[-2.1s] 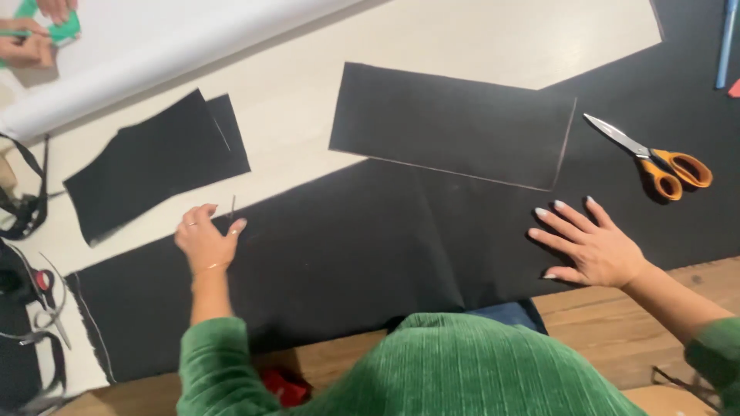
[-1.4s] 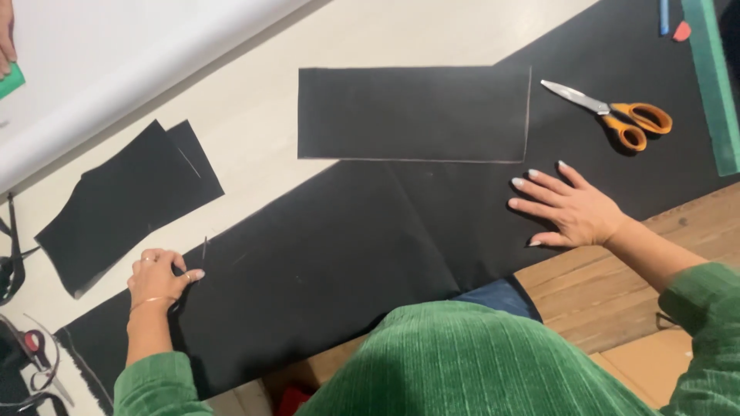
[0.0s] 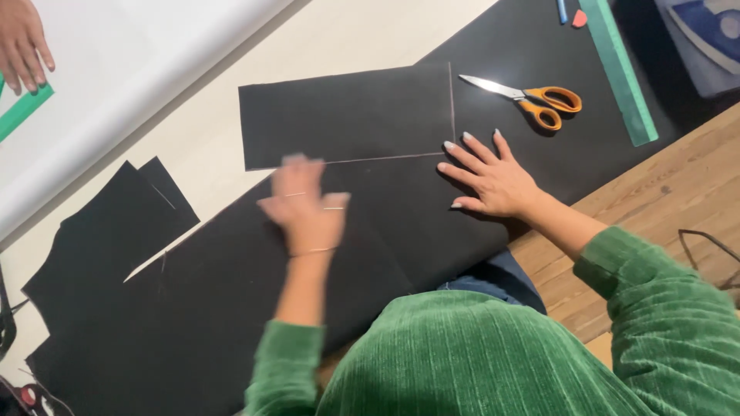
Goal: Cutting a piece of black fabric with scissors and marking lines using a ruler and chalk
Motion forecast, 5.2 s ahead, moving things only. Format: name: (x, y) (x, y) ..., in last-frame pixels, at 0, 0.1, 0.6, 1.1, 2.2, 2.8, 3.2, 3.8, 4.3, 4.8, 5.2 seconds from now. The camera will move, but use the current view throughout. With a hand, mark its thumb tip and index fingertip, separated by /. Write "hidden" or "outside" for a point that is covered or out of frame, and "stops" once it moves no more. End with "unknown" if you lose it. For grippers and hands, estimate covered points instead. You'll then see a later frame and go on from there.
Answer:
orange-handled scissors: (524, 96) (524, 96) (524, 96) (524, 96) (524, 96) (524, 96) (524, 96) (524, 96) (524, 96) (537, 96) (531, 77)
blue clothes iron box: (708, 40) (708, 40) (708, 40) outside (252, 299) (253, 306) stops
green plastic ruler: (617, 58) (617, 58) (617, 58) (617, 58) (617, 58) (617, 58) outside outside outside stops
left hand: (330, 190)/(314, 162) (420, 193)/(397, 155) (480, 178)/(447, 155) (475, 164)/(446, 142) (455, 201)/(442, 175) (469, 180)/(449, 152) (566, 111)/(557, 81) (646, 37)/(641, 10) (580, 31)/(561, 15) (601, 93)/(567, 72) (587, 93)/(569, 63)
right hand: (453, 206)/(442, 165) (455, 200)/(445, 162) (699, 36)/outside outside (281, 377)/(210, 358) (552, 129)/(542, 87) (673, 49)/(665, 14) outside outside (619, 47)/(593, 17) (616, 41)/(601, 3)

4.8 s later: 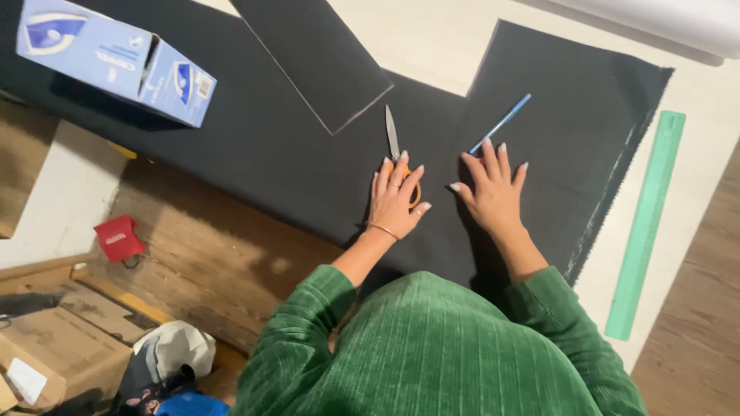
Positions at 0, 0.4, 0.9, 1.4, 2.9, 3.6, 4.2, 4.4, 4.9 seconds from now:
rectangular black fabric piece: (306, 42) (306, 42) (306, 42) (306, 42) (306, 42) (306, 42) (312, 26) stops
orange-handled scissors: (397, 159) (411, 149) (406, 131) (403, 132) (409, 132) (406, 18) (400, 16) stops
blue pen: (499, 125) (499, 125) (499, 125) (499, 125) (492, 136) (500, 142) (463, 12) outside outside
red tailor's chalk: (483, 163) (485, 165) (488, 168) (501, 165) hidden hidden hidden hidden hidden
left hand: (427, 204)/(421, 166) (427, 199)/(431, 165) (411, 187)/(420, 162) (398, 115)/(397, 94) (420, 138)/(425, 97) (426, 12)/(445, 11) (307, 38)/(279, 22) (322, 36)/(281, 17) (327, 37)/(286, 13)
right hand: (454, 185)/(464, 153) (462, 184)/(480, 154) (488, 173)/(510, 159) (500, 168)/(508, 168) (493, 151)/(495, 139) (502, 147)/(504, 138) (447, 36)/(471, 10) (431, 55)/(435, 35) (525, 215)/(483, 195)

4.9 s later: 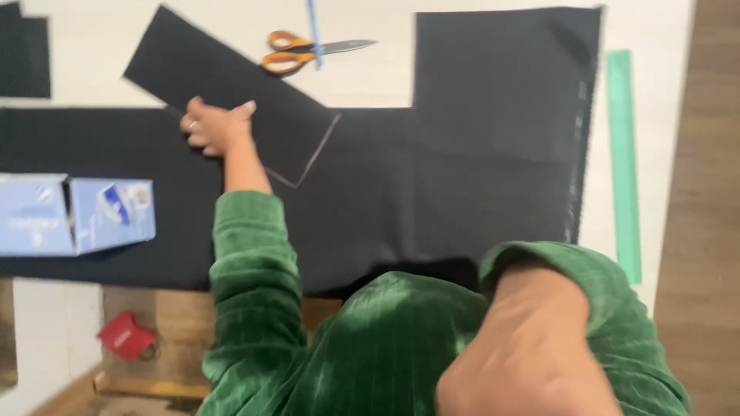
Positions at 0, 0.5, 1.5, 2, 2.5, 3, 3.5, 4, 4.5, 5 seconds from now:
rectangular black fabric piece: (232, 96) (235, 98) (252, 106) (338, 198) (466, 178) (467, 170) (470, 167) (462, 148) (455, 136) (457, 132)
red tailor's chalk: hidden hidden hidden hidden (538, 237) (537, 250) (552, 257) (551, 237) (488, 164) (472, 127)
left hand: (251, 107)/(199, 102) (237, 96)/(184, 92) (176, 74)/(154, 67) (250, 175)/(244, 166) (411, 132)/(412, 94) (429, 163)/(429, 131) (419, 148)/(428, 115) (420, 107)/(428, 80) (410, 100)/(411, 70) (406, 91)/(414, 62)
right hand: outside/(497, 382) (437, 320)/(412, 313) (424, 211)/(440, 221) (441, 205)/(448, 203) (531, 240)/(546, 228) (536, 255)/(550, 243) (549, 255)/(554, 253) (545, 237)/(554, 235) (479, 166)/(488, 163) (467, 129)/(474, 124)

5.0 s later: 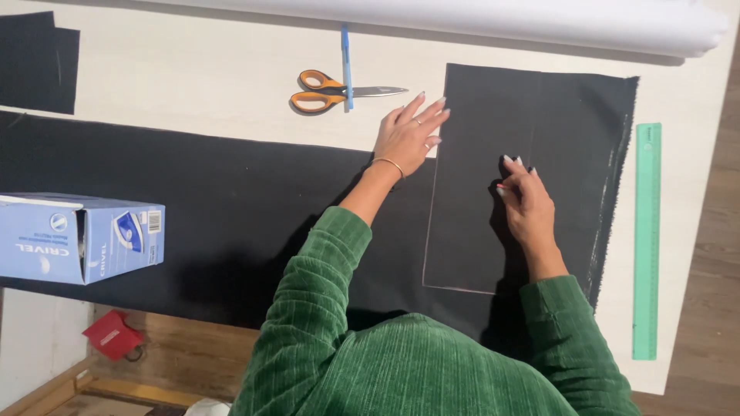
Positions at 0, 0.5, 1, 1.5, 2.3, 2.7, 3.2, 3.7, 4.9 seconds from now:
rectangular black fabric piece: (481, 179) (485, 175) (487, 175) (485, 176) (485, 174) (484, 173) (483, 178) (486, 186) (557, 254)
green plastic ruler: (646, 240) (646, 240) (646, 240) (646, 240) (646, 240) (646, 240) (646, 240) (646, 240) (724, 281)
left hand: (436, 138)/(447, 112) (442, 147)/(450, 117) (443, 143)/(451, 113) (438, 136)/(452, 112) (432, 133)/(450, 109) (446, 142)/(450, 108) (446, 152)/(453, 119) (437, 249)/(454, 216) (531, 302)/(540, 262)
right hand: (497, 187)/(505, 183) (500, 186)/(506, 186) (504, 185)/(508, 184) (504, 181)/(510, 181) (508, 184)/(510, 182) (508, 183)/(510, 182) (535, 188)/(537, 188) (596, 322)/(606, 325) (635, 337)/(640, 334)

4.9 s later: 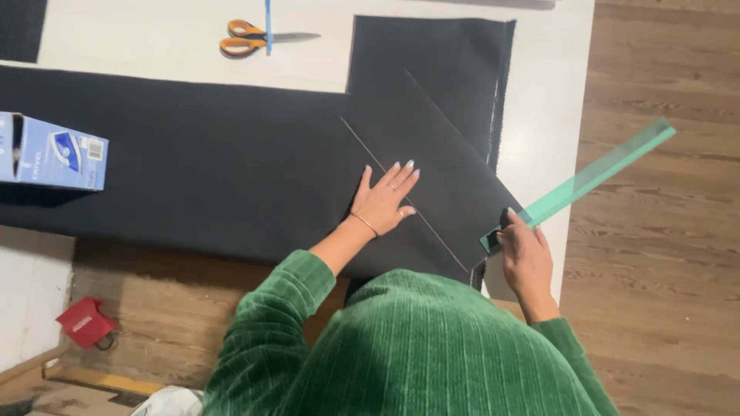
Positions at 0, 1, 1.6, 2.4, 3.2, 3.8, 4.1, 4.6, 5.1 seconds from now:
rectangular black fabric piece: (437, 171) (415, 134) (415, 134) (415, 129) (426, 116) (453, 63) (457, 56) (457, 56) (454, 61)
green plastic ruler: (578, 187) (544, 144) (234, 77) (229, 70) stops
red tailor's chalk: hidden hidden hidden hidden (514, 135) (536, 21) (539, 26) (534, 48) (531, 57)
left hand: (413, 212)/(418, 174) (449, 192)/(453, 169) (285, 90)/(281, 93) (365, 133)/(364, 94) (378, 126)/(374, 89) (405, 88)/(401, 57) (406, 90)/(398, 57) (400, 94)/(392, 65) (395, 94)/(384, 67)
right hand: (501, 239)/(505, 236) (516, 208)/(522, 203) (469, 170)/(474, 168) (446, 190)/(452, 190) (509, 136)/(517, 134) (535, 27)/(537, 21) (536, 33)/(538, 27) (531, 55)/(535, 52) (528, 59)/(534, 59)

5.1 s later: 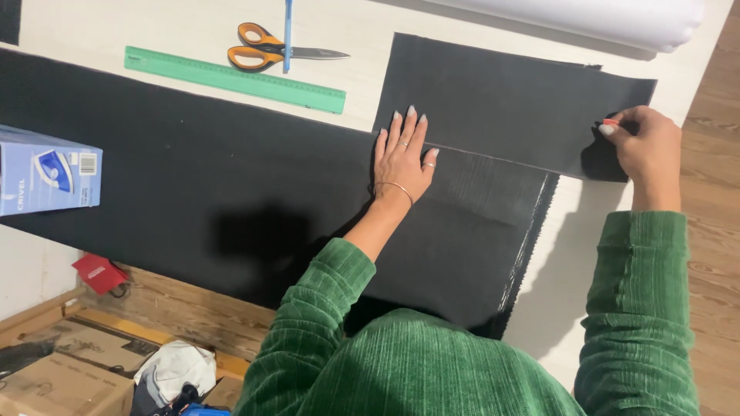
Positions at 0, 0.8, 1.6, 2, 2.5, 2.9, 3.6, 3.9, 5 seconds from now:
rectangular black fabric piece: (511, 109) (505, 125) (411, 269) (351, 250) (262, 182) (234, 178) (241, 169) (240, 167) (249, 156)
red tailor's chalk: (609, 122) (597, 145) (499, 310) (433, 283) (334, 194) (313, 188) (284, 251) (284, 253) (290, 245)
left hand: (432, 151)/(423, 117) (429, 162)/(433, 137) (357, 299)/(330, 267) (347, 298)/(329, 271) (234, 259)/(231, 240) (174, 227)/(165, 203) (162, 200)/(150, 168) (153, 190)/(125, 157) (148, 177)/(120, 146)
right hand: (605, 126)/(613, 125) (595, 152)/(601, 149) (498, 314)/(502, 308) (428, 286)/(435, 282) (329, 198)/(336, 197) (312, 190)/(319, 193) (280, 253)/(287, 250) (279, 253)/(286, 250) (289, 247)/(292, 245)

